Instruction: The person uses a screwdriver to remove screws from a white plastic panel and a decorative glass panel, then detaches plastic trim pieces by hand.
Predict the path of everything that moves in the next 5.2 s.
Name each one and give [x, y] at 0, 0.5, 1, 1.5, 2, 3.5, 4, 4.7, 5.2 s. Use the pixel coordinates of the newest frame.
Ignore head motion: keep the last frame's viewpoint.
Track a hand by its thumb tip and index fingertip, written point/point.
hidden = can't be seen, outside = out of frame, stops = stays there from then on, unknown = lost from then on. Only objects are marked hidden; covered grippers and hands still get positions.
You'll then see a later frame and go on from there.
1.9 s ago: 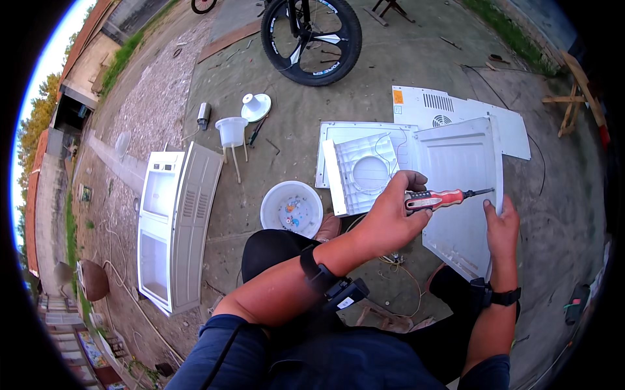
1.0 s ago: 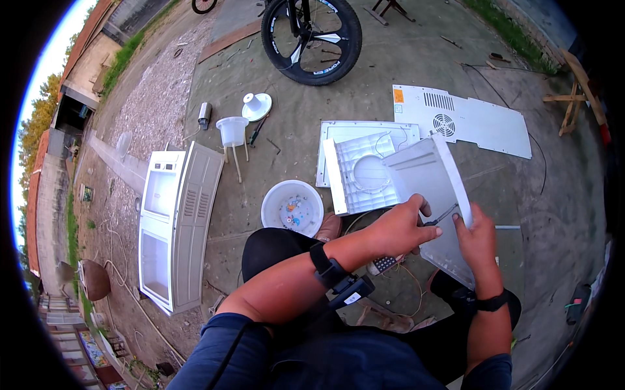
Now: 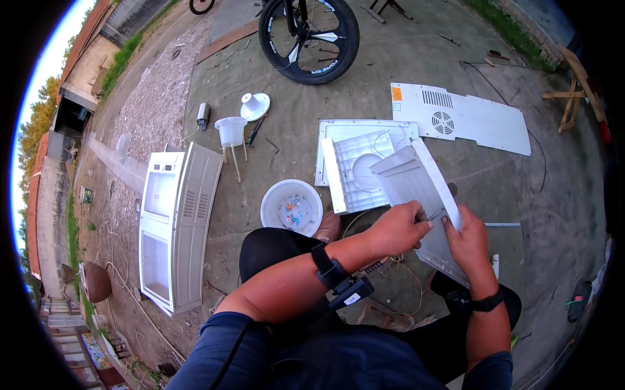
red-handled screwdriver: [422, 224] [417, 221] [408, 205] [261, 167] [255, 211] [331, 210] [358, 308] [414, 236] [459, 152]
rose-patterned door panel: [439, 180] [439, 179] [447, 179] [457, 172] [460, 180] [469, 125] [485, 132] [484, 141] [494, 153]
white ribbed liner panel: [420, 196] [421, 199] [424, 211] [424, 211] [420, 209] [452, 205] [466, 209] [471, 215] [467, 222]
left hand: [430, 224]/[420, 226] [426, 219]/[418, 229] [415, 203]/[413, 206] [261, 156]/[259, 166] [255, 201]/[252, 210] [375, 158]/[368, 162] [374, 290]/[377, 293] [417, 253]/[414, 233] [447, 156]/[453, 139]

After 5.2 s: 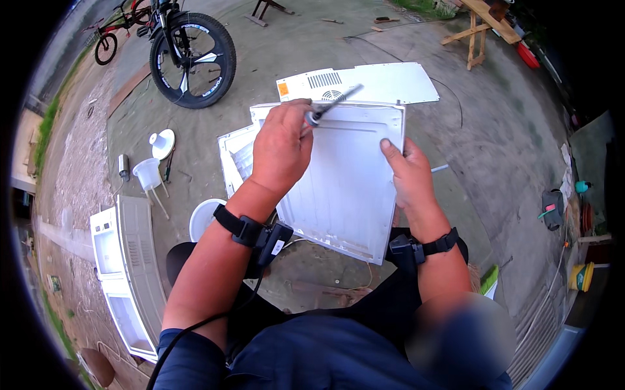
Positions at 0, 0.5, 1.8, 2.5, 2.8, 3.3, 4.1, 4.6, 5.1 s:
red-handled screwdriver: [314, 117] [243, 114] [100, 201] [220, 132] [228, 138] [229, 141] [222, 141] [223, 143] [227, 146]
rose-patterned door panel: [361, 103] [334, 98] [357, 146] [323, 160] [323, 164] stops
white ribbed liner panel: [342, 177] [329, 176] [156, 175] [174, 186] stops
left hand: [304, 125]/[302, 108] [257, 122]/[247, 114] [108, 196]/[106, 196] [235, 136]/[232, 123] [247, 143]/[246, 135] [247, 148]/[246, 144] [241, 148]/[241, 141] [241, 152]/[242, 143] [246, 152]/[245, 144]
right hand: [382, 141]/[379, 135] [392, 137]/[385, 131] [422, 131]/[420, 123] [406, 131]/[398, 121] [401, 134]/[395, 123] [402, 134]/[397, 127] [404, 132]/[398, 123] [404, 133]/[398, 124] [397, 135]/[397, 123]

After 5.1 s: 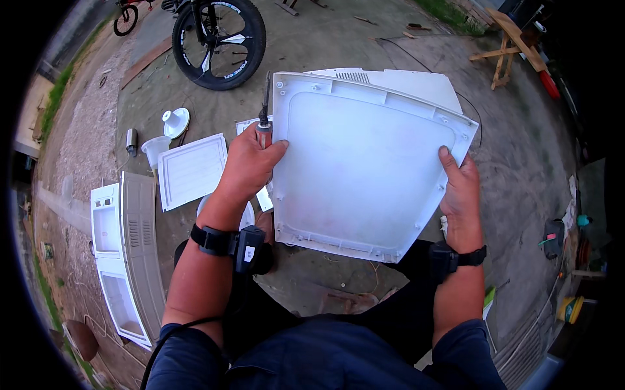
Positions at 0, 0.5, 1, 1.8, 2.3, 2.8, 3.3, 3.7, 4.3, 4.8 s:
red-handled screwdriver: [264, 134] [257, 133] [248, 134] [254, 135] [256, 134] [257, 136] [317, 182] [304, 182] [296, 173] [316, 180]
rose-patterned door panel: [363, 168] [360, 169] [359, 171] [362, 166] [364, 169] [362, 173] [363, 171] [372, 154] [346, 119] [401, 105]
left hand: [285, 144]/[284, 134] [279, 142]/[276, 132] [271, 142]/[270, 132] [279, 142]/[277, 132] [280, 143]/[278, 134] [280, 141]/[275, 136] [323, 151]/[339, 159] [329, 167]/[337, 157] [320, 159]/[324, 141] [349, 183]/[346, 175]
right hand: [442, 149]/[440, 137] [435, 150]/[434, 137] [439, 151]/[429, 137] [440, 150]/[437, 134] [441, 146]/[436, 132] [441, 144]/[437, 131] [389, 192]/[381, 171] [364, 208]/[352, 193] [407, 160]/[388, 157] [422, 163]/[423, 136]

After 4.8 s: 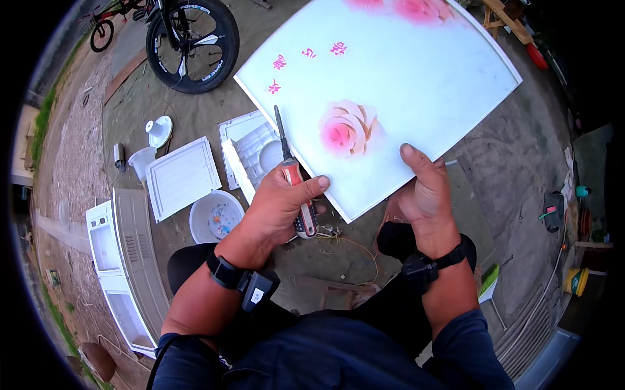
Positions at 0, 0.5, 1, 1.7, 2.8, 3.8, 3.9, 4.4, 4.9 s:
red-handled screwdriver: [293, 177] [300, 179] [219, 137] [222, 149] [206, 144] [208, 139] [210, 139] [217, 139] [216, 146]
rose-patterned door panel: [376, 88] [381, 83] [368, 101] [339, 111] [327, 115] [329, 133] [330, 133] [330, 136] [322, 133]
left hand: [328, 177]/[325, 169] [330, 183]/[330, 168] [241, 132]/[234, 123] [246, 158]/[251, 133] [219, 141]/[227, 129] [219, 142]/[227, 131] [220, 142]/[228, 132] [227, 144]/[234, 133] [226, 147]/[233, 133]
right hand: [404, 148]/[404, 119] [412, 155]/[411, 123] [420, 166]/[416, 142] [443, 137]/[416, 126] [430, 130]/[401, 129] [423, 152]/[388, 144] [421, 154]/[387, 146] [417, 152]/[387, 146] [418, 155]/[392, 149]

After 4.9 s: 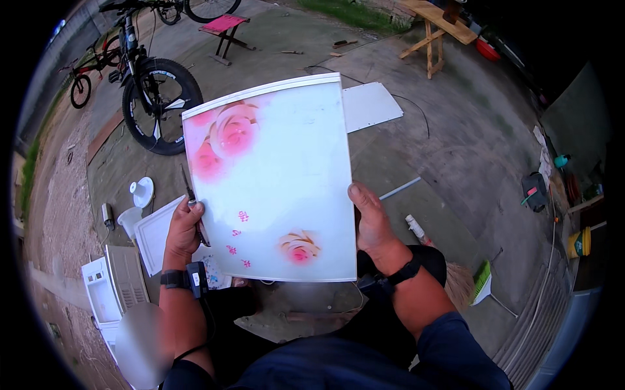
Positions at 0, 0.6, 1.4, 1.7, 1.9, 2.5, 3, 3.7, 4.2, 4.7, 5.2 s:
red-handled screwdriver: [192, 204] [218, 212] [246, 223] [244, 225] [242, 226] [238, 228] [239, 226] [228, 209] [253, 211] [253, 287] [198, 210]
rose-patterned door panel: [273, 183] [309, 187] [273, 197] [283, 197] [284, 198] [288, 189] [290, 184] [264, 151] [297, 127] [361, 97] [391, 85]
left hand: [200, 204]/[205, 192] [229, 207]/[230, 204] [251, 202]/[264, 205] [253, 206]/[266, 209] [258, 207]/[266, 207] [255, 228]/[257, 211] [253, 230]/[256, 210] [244, 207]/[241, 187] [274, 206]/[266, 185] [267, 290]/[264, 279] [199, 252]/[189, 219]
right hand: [353, 186]/[332, 186] [354, 190]/[355, 172] [327, 230]/[313, 217] [328, 230]/[302, 222] [322, 230]/[300, 225] [314, 233]/[297, 228] [315, 232]/[298, 226] [357, 183]/[371, 156] [340, 184]/[329, 158] [379, 170]/[376, 143] [402, 168]/[399, 137]

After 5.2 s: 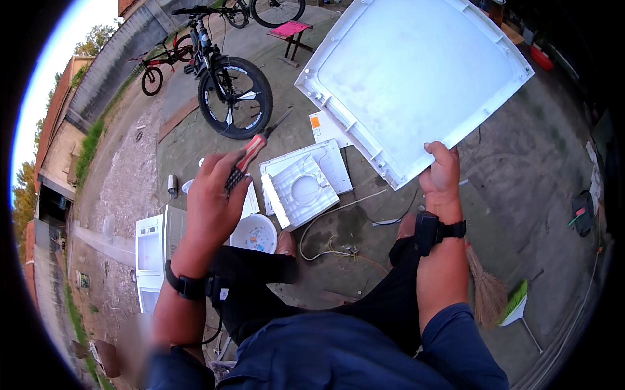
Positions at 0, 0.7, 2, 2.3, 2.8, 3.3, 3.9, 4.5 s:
red-handled screwdriver: [252, 151] [275, 137] [268, 147] [271, 155] [277, 163] [273, 165] [275, 167] [283, 173]
rose-patterned door panel: [415, 73] [404, 79] [384, 74] [379, 76] stops
left hand: [246, 183]/[244, 156] [263, 164]/[267, 142] [258, 170]/[257, 152] [261, 176]/[253, 162] [264, 175]/[256, 169] [266, 178]/[254, 165] [266, 173]/[260, 167] [269, 173]/[281, 179]
right hand: [428, 145]/[427, 119] [423, 148]/[420, 121] [406, 149]/[401, 129] stops

